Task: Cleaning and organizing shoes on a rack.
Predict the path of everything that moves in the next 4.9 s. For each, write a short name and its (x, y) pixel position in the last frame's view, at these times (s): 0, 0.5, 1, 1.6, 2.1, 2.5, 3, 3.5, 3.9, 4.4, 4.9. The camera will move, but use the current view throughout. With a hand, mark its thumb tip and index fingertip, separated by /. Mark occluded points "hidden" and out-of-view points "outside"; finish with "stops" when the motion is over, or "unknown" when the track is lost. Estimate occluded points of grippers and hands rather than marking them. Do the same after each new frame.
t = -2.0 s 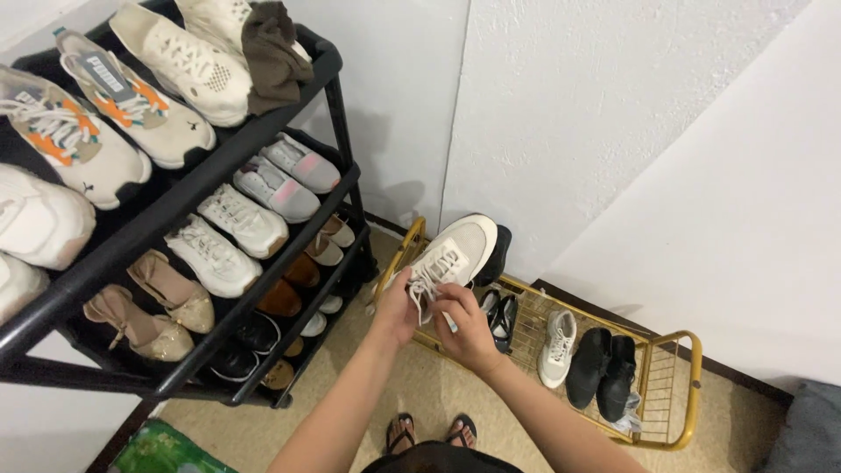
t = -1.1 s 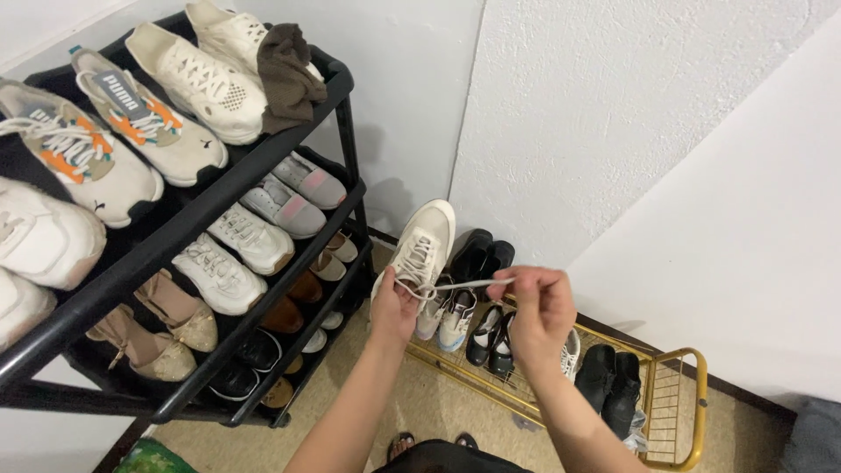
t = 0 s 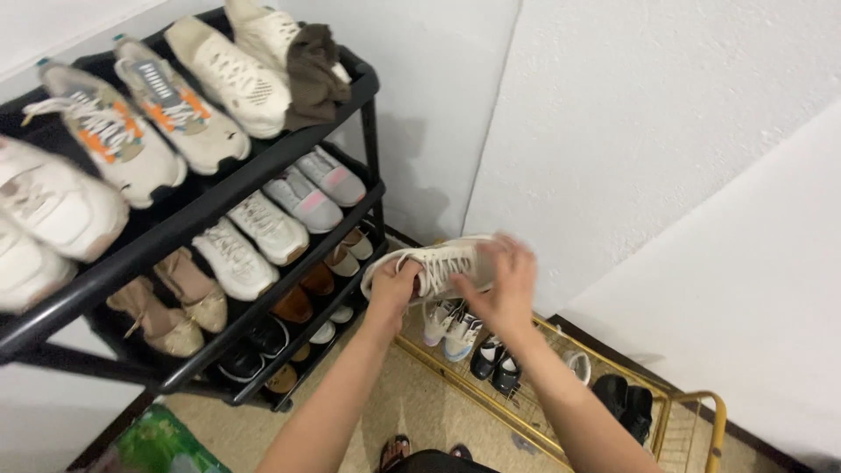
white mesh sneaker with glitter side patch: (440, 269) (395, 270) (305, 254) (196, 177) (180, 139) (179, 131) (193, 116) (182, 118) (174, 121) (163, 118) (165, 123)
left hand: (415, 259)/(422, 259) (369, 238)/(367, 243) (300, 201)/(292, 207) (176, 106)/(167, 125) (148, 63)/(144, 60) (154, 57)/(150, 61) (100, 35)/(107, 54) (85, 80)/(109, 111) (65, 67)/(89, 106) outside/(118, 35) (50, 1)/(131, 57)
right hand: (455, 277)/(483, 245) (430, 274)/(439, 249) (345, 323)/(360, 253) (231, 254)/(264, 185) (211, 213)/(241, 145) (216, 196)/(232, 139) (187, 48)/(182, 38) (226, 6)/(220, 27) outside/(183, 5) (135, 64)/(143, 82) (153, 77)/(142, 70)

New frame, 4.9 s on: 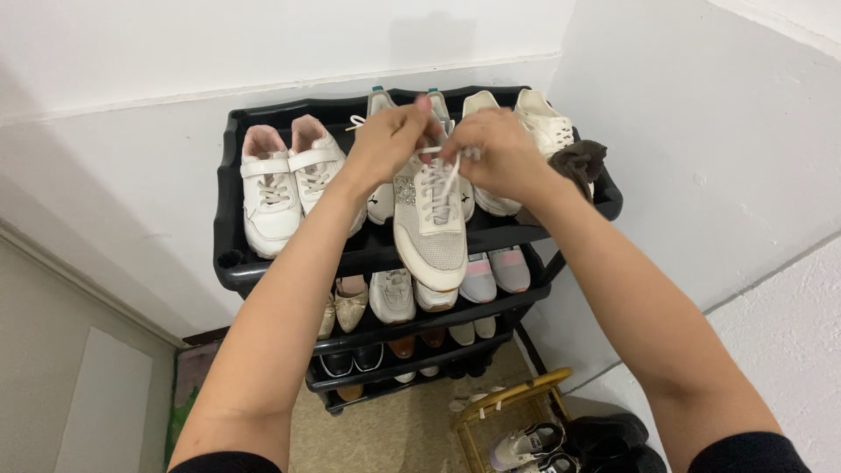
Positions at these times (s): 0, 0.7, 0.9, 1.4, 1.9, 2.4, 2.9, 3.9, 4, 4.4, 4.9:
left hand: (422, 95)/(437, 139) (387, 147)/(386, 133) (359, 153)/(358, 140) (403, 146)/(409, 136) (423, 153)/(417, 150) (445, 204)/(421, 155) (408, 164)/(418, 153) (399, 131)/(408, 146) (396, 131)/(403, 150) (423, 161)/(427, 147) (424, 158)/(411, 136)
right hand: (448, 168)/(445, 161) (489, 165)/(502, 161) (500, 169)/(510, 170) (482, 160)/(468, 143) (437, 149)/(430, 159) (440, 161)/(435, 162) (469, 152)/(459, 130) (479, 127)/(465, 142) (474, 130)/(464, 143) (443, 140)/(449, 128) (427, 156)/(428, 146)

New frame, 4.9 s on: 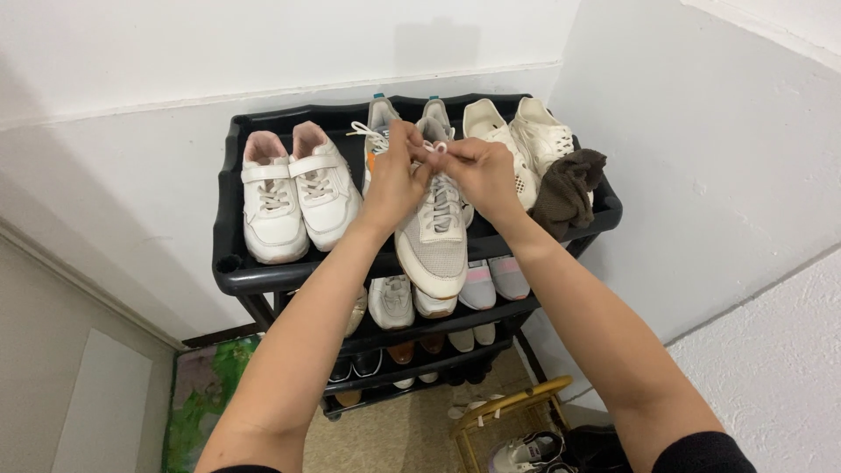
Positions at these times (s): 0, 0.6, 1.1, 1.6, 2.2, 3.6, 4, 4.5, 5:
left hand: (432, 160)/(420, 138) (422, 161)/(401, 142) (438, 160)/(419, 139) (424, 140)/(436, 143) (408, 158)/(413, 153) (428, 177)/(439, 175) (419, 171)/(444, 177) stops
right hand: (435, 158)/(436, 148) (430, 169)/(426, 166) (445, 155)/(455, 148) (446, 162)/(455, 157) (472, 174)/(481, 166) (433, 302)/(424, 274) stops

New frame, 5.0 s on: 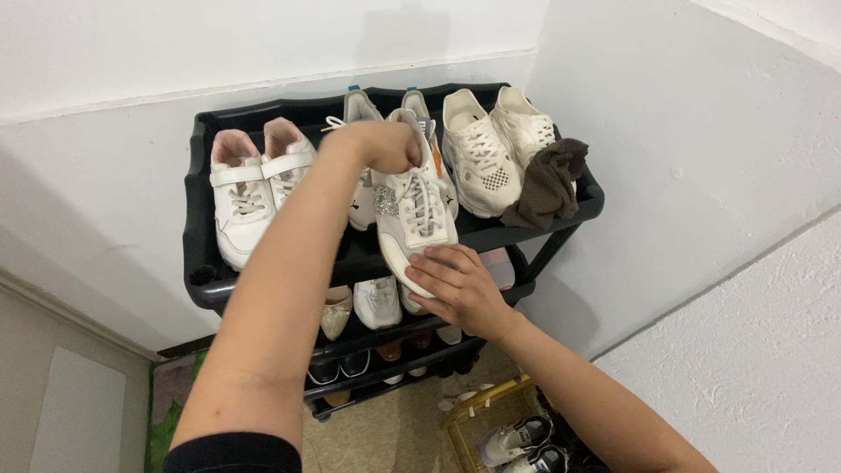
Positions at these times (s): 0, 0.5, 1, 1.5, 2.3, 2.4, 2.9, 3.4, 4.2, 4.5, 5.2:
white mesh sneaker with glitter side patch: (415, 208) (420, 211) (424, 208) (431, 213) (436, 214) (435, 215) (433, 222) (456, 192) (483, 265) (486, 284) (555, 444)
left hand: (397, 169)/(417, 169) (408, 177)/(423, 174) (416, 164)/(420, 147) (427, 164)/(429, 133) (425, 169)/(430, 154) (426, 171)/(435, 160) (429, 175)/(436, 162) (402, 154)/(441, 183) (440, 212)/(487, 218) (437, 232)/(485, 241) (549, 446)/(507, 344)
right hand: (415, 298)/(407, 271) (411, 299)/(406, 270) (450, 247)/(452, 258) (442, 164)/(435, 161) (451, 170)/(455, 167) (453, 168)/(455, 166) (453, 180)/(456, 179) (489, 153)/(482, 150) (502, 235)/(513, 230) (491, 286)/(508, 257) (562, 448)/(582, 424)

